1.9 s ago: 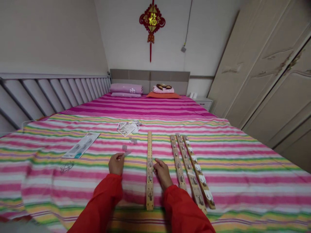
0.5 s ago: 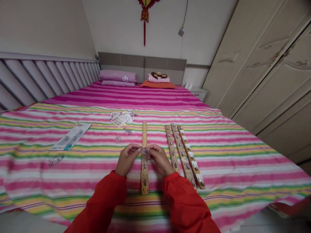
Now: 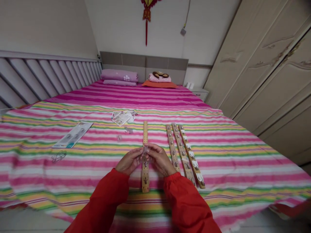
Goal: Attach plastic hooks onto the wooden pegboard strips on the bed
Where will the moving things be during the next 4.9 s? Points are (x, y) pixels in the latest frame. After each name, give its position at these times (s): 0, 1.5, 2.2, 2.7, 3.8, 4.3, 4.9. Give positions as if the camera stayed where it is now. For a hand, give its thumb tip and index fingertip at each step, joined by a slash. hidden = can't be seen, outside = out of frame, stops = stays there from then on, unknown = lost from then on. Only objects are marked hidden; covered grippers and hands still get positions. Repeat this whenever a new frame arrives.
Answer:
clear plastic hook: (145, 154) (146, 141) stops
clear plastic hook: (120, 137) (120, 137) (120, 137) (120, 137) (120, 137) (118, 138) (126, 138)
left hand: (145, 150)/(146, 151) (144, 139)/(143, 140) (143, 140)/(142, 141) (145, 142)/(146, 139) (146, 143)/(146, 139) (119, 137)/(116, 138) (129, 140)/(127, 140)
right hand: (146, 150)/(144, 145) (148, 139)/(149, 139) (148, 140)/(148, 140) unknown

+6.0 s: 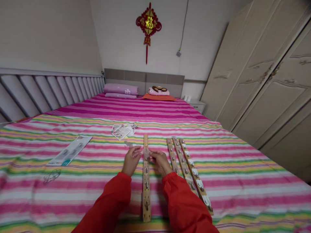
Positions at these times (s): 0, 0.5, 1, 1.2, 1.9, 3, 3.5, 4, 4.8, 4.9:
clear plastic hook: (146, 153) (146, 149) (146, 150) (146, 149) (146, 149) (146, 144) (146, 146) (146, 148) stops
left hand: (143, 152)/(141, 148) (146, 147)/(144, 145) (146, 149)/(145, 147) (145, 149)/(144, 148) (146, 149)/(143, 146) (144, 141)/(144, 140) (145, 145)/(144, 145) (146, 147)/(144, 148) stops
right hand: (148, 153)/(149, 150) (148, 148)/(149, 147) (148, 149)/(149, 149) (148, 150)/(148, 149) (147, 149)/(147, 147) (148, 143)/(146, 138) (148, 144)/(148, 143) (148, 148)/(147, 144) stops

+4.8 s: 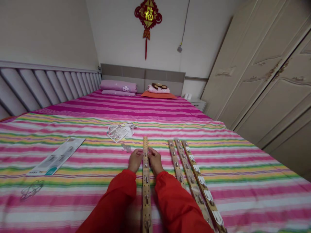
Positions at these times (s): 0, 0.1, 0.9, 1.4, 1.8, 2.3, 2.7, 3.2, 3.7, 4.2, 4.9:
clear plastic hook: (145, 153) (145, 153) (145, 154) (145, 164) stops
clear plastic hook: (128, 149) (128, 149) (128, 149) (128, 149) (128, 149) (131, 149) (138, 153) (145, 150) (145, 150) (144, 152) (144, 153)
left hand: (144, 153)/(143, 151) (144, 153)/(143, 149) (147, 154)/(148, 150) (146, 164)/(148, 159) (126, 154)/(131, 148) (130, 147)/(129, 145) (138, 149)/(137, 147) (145, 149)/(142, 147) (146, 149)/(143, 148) (145, 149)/(143, 149) (146, 153)/(146, 150)

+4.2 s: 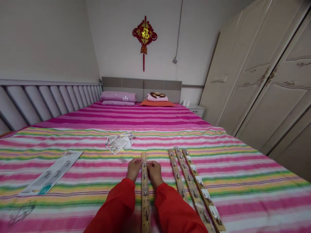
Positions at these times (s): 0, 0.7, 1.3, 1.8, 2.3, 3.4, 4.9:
clear plastic hook: (122, 161) (122, 161) (122, 161) (122, 162) (124, 157) (143, 155) (144, 153)
left hand: (144, 160)/(143, 160) (145, 165)/(146, 161) (145, 167)/(145, 162) (124, 162)/(125, 159) (124, 157)/(124, 156) (140, 155)/(142, 147) (143, 154)/(142, 152)

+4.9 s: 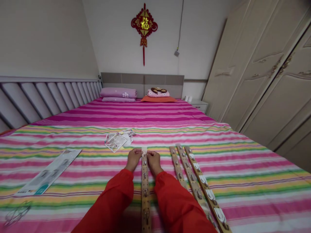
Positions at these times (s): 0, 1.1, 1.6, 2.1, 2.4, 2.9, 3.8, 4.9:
left hand: (143, 152)/(142, 150) (146, 154)/(148, 153) (142, 154)/(143, 150) (139, 170)/(139, 166) (136, 188)/(135, 180) outside/(132, 221) outside unknown

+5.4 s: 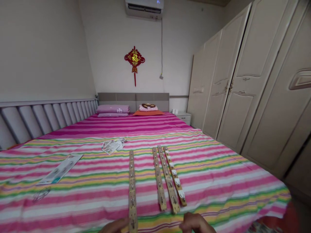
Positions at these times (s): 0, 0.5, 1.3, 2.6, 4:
clear plastic hook: (133, 223) (133, 223) (133, 223) (126, 186) (117, 172)

